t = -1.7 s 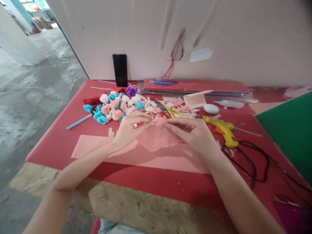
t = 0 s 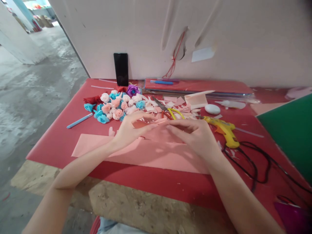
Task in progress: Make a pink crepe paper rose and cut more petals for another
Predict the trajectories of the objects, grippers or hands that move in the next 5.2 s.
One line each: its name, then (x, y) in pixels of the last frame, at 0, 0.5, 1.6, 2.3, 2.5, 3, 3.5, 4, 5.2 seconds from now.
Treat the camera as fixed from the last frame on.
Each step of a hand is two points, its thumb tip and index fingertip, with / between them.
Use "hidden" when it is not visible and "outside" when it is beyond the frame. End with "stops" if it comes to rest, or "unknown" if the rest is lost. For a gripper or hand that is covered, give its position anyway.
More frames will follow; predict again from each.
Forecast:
folded pink crepe paper sheet: (159, 132) (159, 131) (164, 131) (167, 121) (167, 122) (172, 119) (173, 117) stops
left hand: (156, 124)/(155, 121) (155, 124)/(156, 126) (157, 132)/(145, 135) (158, 127)/(154, 124) (157, 124)/(154, 123) (150, 117)/(146, 124) (148, 113)/(145, 120) (153, 122)/(147, 121) (152, 122)/(153, 110)
right hand: (167, 127)/(161, 128) (166, 127)/(161, 127) (173, 123)/(169, 121) (183, 110)/(185, 107) (183, 110)/(185, 107) (192, 107)/(192, 106) (194, 107)/(194, 106) (193, 107)/(193, 106) (198, 106)/(197, 105)

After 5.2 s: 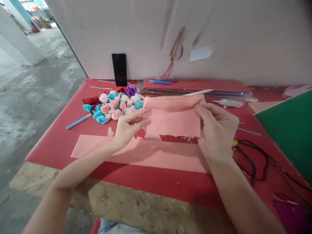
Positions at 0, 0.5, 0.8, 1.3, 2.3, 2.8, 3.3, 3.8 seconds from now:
folded pink crepe paper sheet: (173, 117) (169, 118) (171, 119) (169, 120) (167, 131) (167, 164) (170, 158) (169, 149)
left hand: (151, 121)/(151, 110) (151, 121)/(153, 119) (150, 121)/(152, 114) (151, 123)/(143, 92) (151, 117)/(133, 127) (160, 143)/(144, 145) (158, 141)/(137, 139) (154, 139)/(141, 144)
right hand: (195, 105)/(195, 104) (191, 107)/(192, 107) (191, 107)/(191, 106) (191, 108)/(191, 106) (190, 103)/(182, 103) (157, 136)/(159, 144) (163, 126)/(164, 134) (165, 121)/(165, 127)

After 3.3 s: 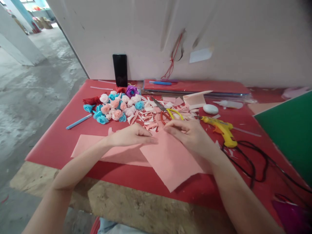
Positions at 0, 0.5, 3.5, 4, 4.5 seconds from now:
folded pink crepe paper sheet: (170, 158) (169, 149) (159, 130) (158, 130) (157, 127)
left hand: (158, 141)/(138, 139) (154, 139)/(141, 144) (160, 129)/(155, 134) (160, 129)/(155, 135) (155, 127)/(153, 131)
right hand: (163, 127)/(164, 134) (165, 122)/(165, 128) unknown

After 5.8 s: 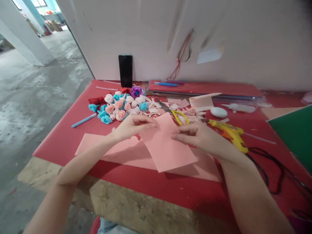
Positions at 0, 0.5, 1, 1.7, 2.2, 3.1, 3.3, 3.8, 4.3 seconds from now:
folded pink crepe paper sheet: (167, 143) (167, 157) (165, 156) (166, 153) (179, 151) (170, 142) (173, 143) (172, 114) (169, 136)
left hand: (154, 126)/(157, 128) (162, 145)/(167, 148) (161, 143)/(166, 147) (163, 145)/(169, 150) (160, 143)/(168, 148) (168, 151)/(167, 150) (166, 150)/(162, 151) (153, 116)/(143, 129) (158, 125)/(154, 133)
right hand: (169, 136)/(193, 138) (163, 137)/(166, 146) (172, 130)/(171, 134) (164, 134)/(164, 140) (179, 122)/(177, 127) (185, 115)/(181, 113) (175, 124)/(178, 126) (188, 118)/(187, 117) (173, 138)/(170, 124)

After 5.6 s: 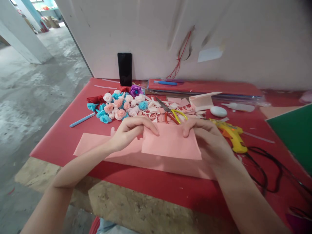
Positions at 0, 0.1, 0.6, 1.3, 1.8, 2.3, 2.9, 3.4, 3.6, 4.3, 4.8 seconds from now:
folded pink crepe paper sheet: (171, 141) (170, 141) (169, 137) (163, 141) (158, 138) (159, 142) (163, 148) (164, 163) (164, 162) (171, 152) (164, 158)
left hand: (144, 128)/(156, 136) (144, 128)/(155, 136) (146, 131)/(167, 128) (150, 142)/(172, 126) (159, 131)/(165, 141) (159, 133)/(166, 144) (162, 140)/(173, 128) (163, 145)/(163, 144) (162, 143)/(162, 146) (159, 138)/(158, 139) (163, 152)/(156, 158)
right hand: (186, 131)/(188, 137) (187, 131)/(188, 138) (181, 123)/(184, 135) (173, 127)/(170, 136) (170, 133)/(171, 134) (169, 132)/(170, 134) (165, 135)/(164, 133) (163, 144)/(167, 154) (162, 145)/(163, 153) (171, 136)/(169, 143) (163, 146)/(168, 152)

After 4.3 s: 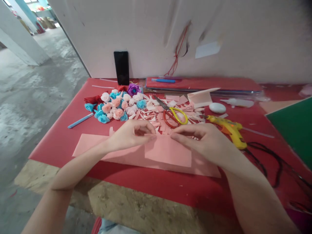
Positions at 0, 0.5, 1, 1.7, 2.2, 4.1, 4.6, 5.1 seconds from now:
folded pink crepe paper sheet: (168, 151) (162, 157) (164, 152) (177, 144) (164, 133) (167, 120) (164, 123) (164, 125)
left hand: (156, 137)/(155, 138) (161, 151)/(154, 157) (163, 141)/(157, 149) (160, 141)/(140, 151) (156, 130)/(147, 136) unknown
right hand: (168, 135)/(167, 141) (160, 145)/(166, 151) (166, 133)/(163, 138) (181, 126)/(179, 128) (172, 123)/(170, 124) (181, 122)/(182, 109) (181, 124)/(178, 111) (186, 128)/(185, 109)

